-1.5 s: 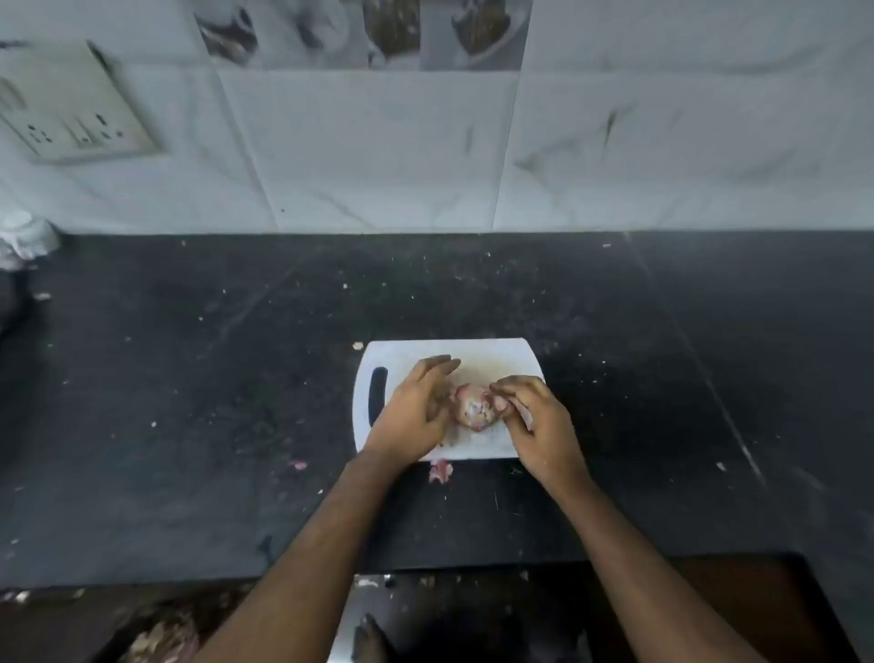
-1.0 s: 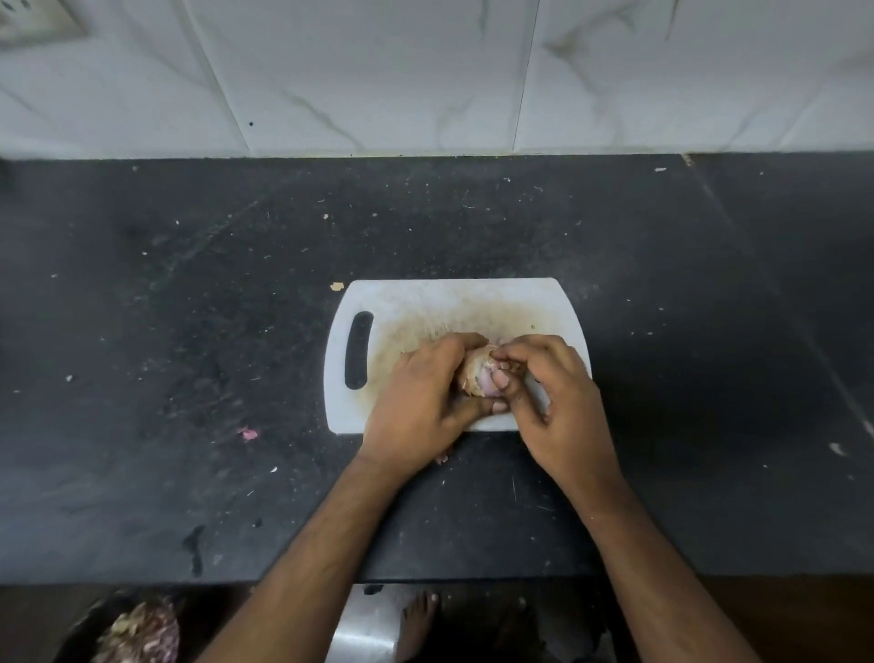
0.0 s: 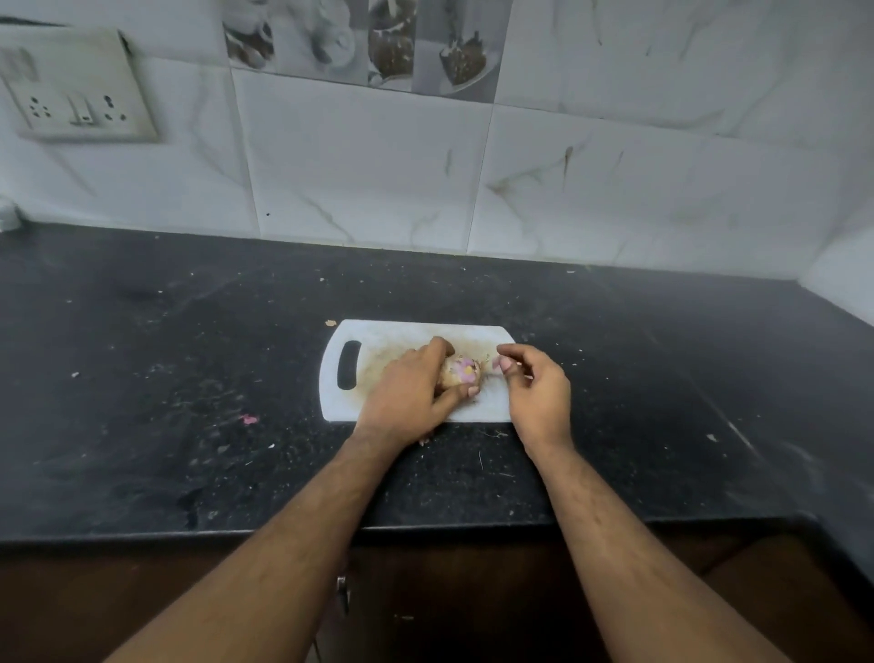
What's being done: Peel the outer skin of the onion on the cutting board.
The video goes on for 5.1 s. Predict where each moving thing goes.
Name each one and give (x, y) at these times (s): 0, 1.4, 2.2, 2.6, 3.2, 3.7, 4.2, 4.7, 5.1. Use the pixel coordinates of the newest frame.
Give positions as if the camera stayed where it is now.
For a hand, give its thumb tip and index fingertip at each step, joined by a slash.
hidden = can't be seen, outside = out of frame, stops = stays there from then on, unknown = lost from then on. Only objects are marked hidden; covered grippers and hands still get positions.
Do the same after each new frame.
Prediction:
left hand: (476, 385)/(450, 360) (474, 397)/(448, 375) (466, 389)/(450, 356) (474, 398)/(449, 358) (464, 396)/(458, 341) (472, 397)/(454, 360) (473, 394)/(457, 362) (472, 398)/(456, 365) (468, 391)/(449, 365)
right hand: (505, 359)/(498, 350) (475, 359)/(482, 380) (477, 357)/(471, 356) (478, 364)/(471, 380) (476, 361)/(468, 365) (473, 374)/(464, 368) (470, 385)/(468, 367) (478, 382)/(473, 376) (495, 373)/(472, 360)

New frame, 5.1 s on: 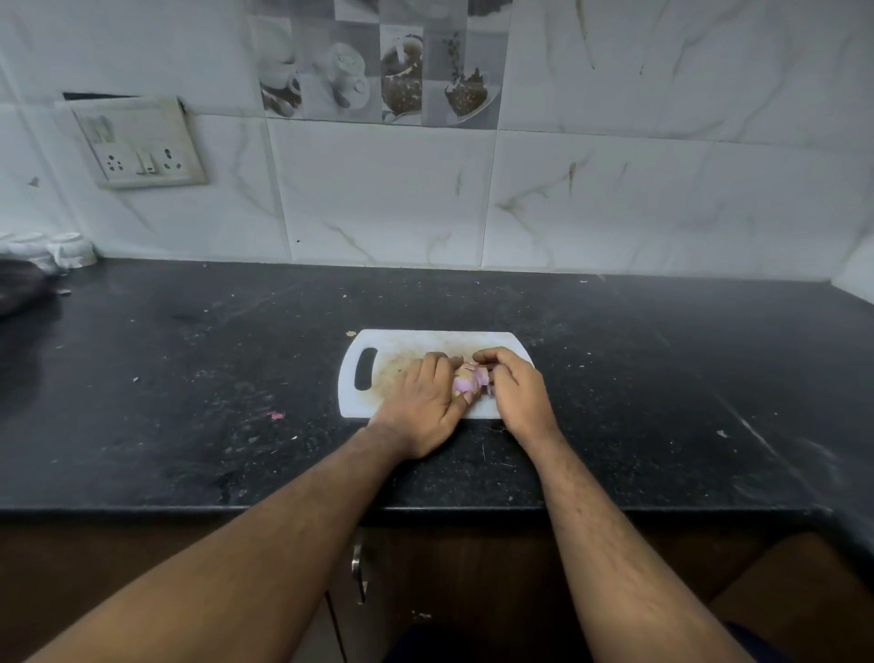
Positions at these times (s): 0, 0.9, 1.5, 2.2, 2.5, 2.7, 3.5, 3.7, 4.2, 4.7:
left hand: (470, 386)/(455, 365) (462, 389)/(447, 357) (465, 392)/(448, 361) (462, 393)/(449, 363) (461, 387)/(458, 350) (466, 387)/(453, 334) (467, 390)/(455, 365) stops
right hand: (498, 371)/(477, 361) (494, 366)/(481, 365) (469, 360)/(470, 391) (495, 357)/(484, 385) (483, 359)/(484, 343) (464, 356)/(457, 360) (477, 356)/(470, 379) (478, 363)/(472, 376) (480, 357)/(474, 372) (464, 351)/(467, 372)

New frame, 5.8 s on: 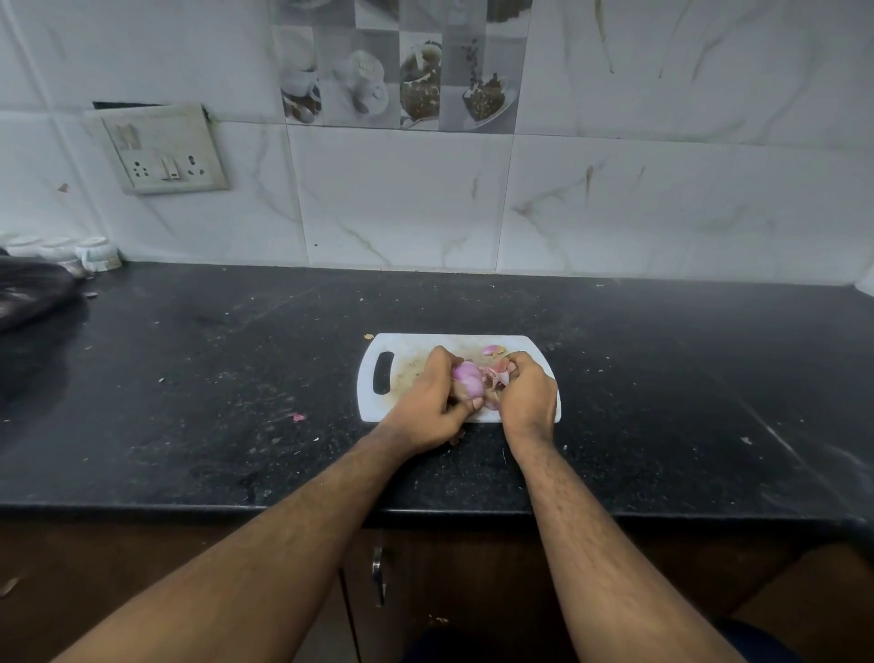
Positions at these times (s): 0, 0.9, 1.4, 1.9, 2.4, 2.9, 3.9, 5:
small red onion: (467, 380) (467, 381) (472, 386) (464, 385) (462, 381) (459, 380) (448, 366) (453, 370)
left hand: (474, 394)/(458, 372) (482, 393)/(468, 365) (482, 403)/(470, 371) (473, 394)/(474, 351) (471, 388)/(456, 358) (471, 388)/(459, 369) (453, 366)/(443, 337) (466, 386)/(455, 352)
right hand: (523, 372)/(500, 365) (482, 366)/(471, 362) (499, 366)/(489, 367) (475, 356)/(468, 354) (510, 375)/(495, 345) (476, 362)/(463, 382) (495, 349)/(490, 349) (474, 372)/(464, 362)

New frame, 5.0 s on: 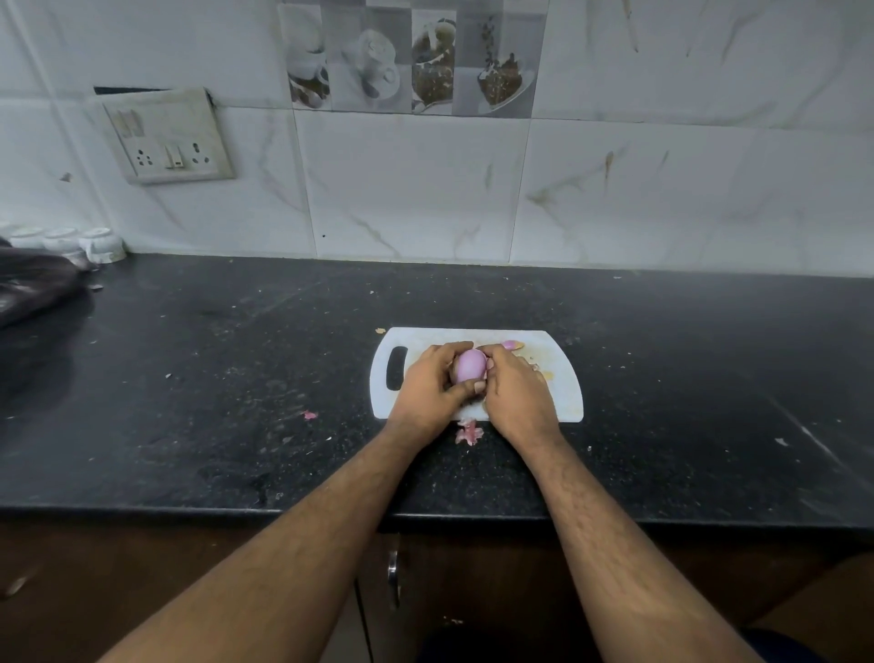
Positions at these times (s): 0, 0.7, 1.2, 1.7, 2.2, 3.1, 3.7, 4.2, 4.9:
left hand: (484, 383)/(473, 348) (478, 364)/(478, 346) (487, 382)/(481, 355) (477, 380)/(466, 343) (478, 379)/(468, 365) (483, 401)/(473, 366) (495, 397)/(470, 357) (478, 392)/(454, 352) (476, 384)/(450, 356)
right hand: (492, 369)/(481, 358) (512, 369)/(490, 359) (498, 347)/(490, 348) (495, 355)/(484, 350) (481, 373)/(480, 356) (524, 352)/(511, 348) (494, 352)/(486, 354) (471, 372)/(474, 352) (469, 378)/(474, 353)

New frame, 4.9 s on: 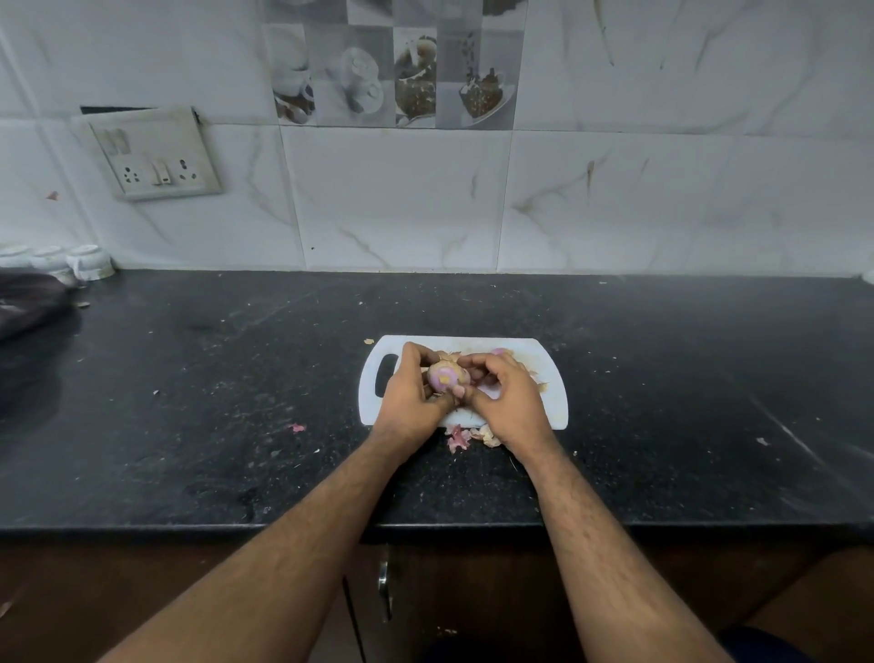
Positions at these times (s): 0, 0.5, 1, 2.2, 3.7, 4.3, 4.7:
left hand: (462, 392)/(437, 365) (455, 400)/(442, 376) (464, 410)/(450, 381) (465, 399)/(444, 378) (471, 396)/(454, 370) (467, 403)/(445, 376) (473, 399)/(459, 369)
right hand: (455, 387)/(460, 361) (447, 383)/(450, 366) (475, 367)/(476, 376) (474, 373)/(458, 364) (463, 374)/(471, 368) (467, 375)/(464, 381) (455, 372)/(456, 366)

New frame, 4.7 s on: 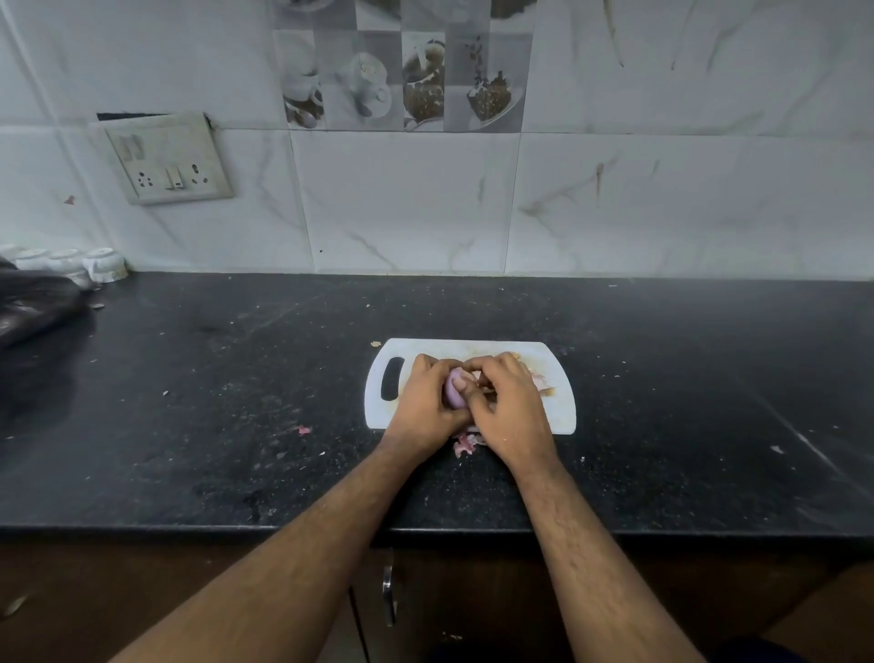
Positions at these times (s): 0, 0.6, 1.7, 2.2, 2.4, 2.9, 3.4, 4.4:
left hand: (479, 403)/(465, 372) (477, 396)/(478, 379) (487, 412)/(469, 374) (477, 390)/(462, 363) (476, 383)/(458, 350) (473, 389)/(470, 364) (456, 370)/(462, 354) (467, 405)/(462, 374)
right hand: (462, 375)/(463, 370) (467, 376)/(467, 372) (494, 359)/(490, 377) (483, 363)/(474, 358) (476, 371)/(469, 359) (485, 368)/(474, 378) (493, 372)/(486, 357) (467, 376)/(465, 379)

